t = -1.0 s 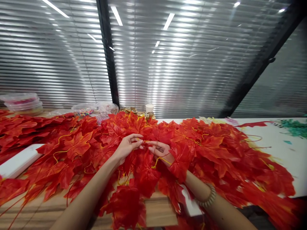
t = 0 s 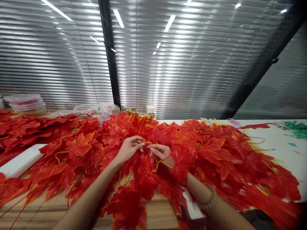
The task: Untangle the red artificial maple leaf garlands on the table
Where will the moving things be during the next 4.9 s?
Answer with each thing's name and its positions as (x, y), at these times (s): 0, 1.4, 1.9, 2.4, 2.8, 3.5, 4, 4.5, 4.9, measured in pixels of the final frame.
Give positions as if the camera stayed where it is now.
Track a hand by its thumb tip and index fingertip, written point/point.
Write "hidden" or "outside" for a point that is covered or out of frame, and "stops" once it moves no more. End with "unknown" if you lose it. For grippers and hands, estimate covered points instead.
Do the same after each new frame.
red maple leaf garland: (155, 165) (155, 164) (154, 164) (155, 166) (157, 168) (158, 170) (158, 171) stops
left hand: (146, 144)/(145, 142) (146, 143)/(144, 144) (145, 143)/(144, 145) (145, 144)/(146, 145) (146, 147)/(147, 149) (147, 149)/(148, 152) (147, 150)/(147, 155) stops
right hand: (151, 148)/(146, 148) (150, 151)/(146, 150) (148, 153)/(145, 153) (147, 154)/(143, 155) (148, 157)/(143, 156) (148, 159)/(143, 158) (150, 162)/(144, 161) stops

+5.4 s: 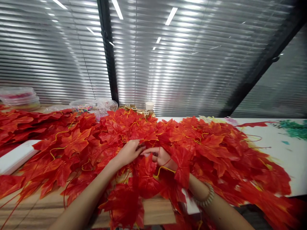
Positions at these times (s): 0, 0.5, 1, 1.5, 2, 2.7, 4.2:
red maple leaf garland: (157, 169) (157, 167) (155, 163) (155, 162) (154, 164) (155, 165) (159, 172)
left hand: (145, 146)/(145, 151) (145, 142)/(146, 148) (144, 136)/(144, 143) (148, 141)/(146, 143) (149, 144)/(148, 145) (149, 145)/(148, 145) (149, 146)/(148, 153)
right hand: (146, 158)/(142, 157) (147, 149)/(142, 148) (152, 143)/(146, 141) (148, 147)/(145, 146) (147, 149)/(145, 149) (147, 148)/(145, 151) (146, 152)/(147, 158)

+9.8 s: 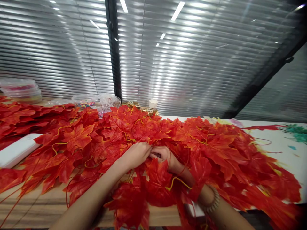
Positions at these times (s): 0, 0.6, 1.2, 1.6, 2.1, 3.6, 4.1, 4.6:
red maple leaf garland: (169, 178) (168, 177) (167, 175) (165, 173) (164, 172) (162, 163) (159, 154) (160, 158)
left hand: (149, 149)/(149, 154) (149, 149)/(149, 154) (151, 147)/(149, 155) (153, 146)/(149, 155) (153, 145)/(154, 149) (151, 140)/(149, 139) (146, 131)/(142, 131) (149, 137)/(148, 135)
right hand: (150, 155)/(151, 161) (151, 155)/(154, 160) (150, 154)/(152, 160) (150, 154)/(152, 160) (151, 151)/(149, 155) (154, 145)/(153, 143) (157, 140)/(155, 139) (158, 141)/(155, 134)

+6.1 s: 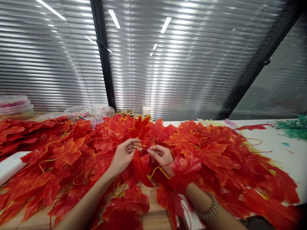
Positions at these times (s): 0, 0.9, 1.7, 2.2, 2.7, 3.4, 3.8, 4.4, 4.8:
red maple leaf garland: (154, 167) (154, 187) (154, 177) (135, 141) (101, 104) (99, 49) (115, 69) (114, 87) (77, 74)
left hand: (143, 150)/(141, 143) (144, 147)/(143, 141) (156, 186)/(158, 186) (143, 136)/(140, 142) (92, 54)/(100, 76) outside (144, 15)/(130, 48) (136, 57)/(129, 57) (76, 44)/(78, 46)
right hand: (148, 151)/(148, 152) (149, 150)/(148, 152) (151, 146)/(150, 146) (150, 150)/(146, 146) (155, 150)/(148, 141) (163, 143)/(159, 139) (167, 146)/(162, 137) (156, 148)/(153, 152) (154, 166)/(148, 164)

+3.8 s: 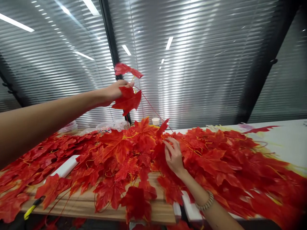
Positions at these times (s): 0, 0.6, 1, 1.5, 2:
red maple leaf garland: (127, 105) (127, 113) (108, 106) (122, 99) (155, 143)
left hand: (138, 82)/(133, 94) (137, 95)/(134, 97) (108, 92)/(109, 93) (126, 103)/(122, 106) (156, 164)/(163, 153)
right hand: (168, 148)/(162, 141) (158, 150)/(157, 153) (156, 161)/(153, 161) (163, 146)/(159, 150) (166, 142)/(161, 143)

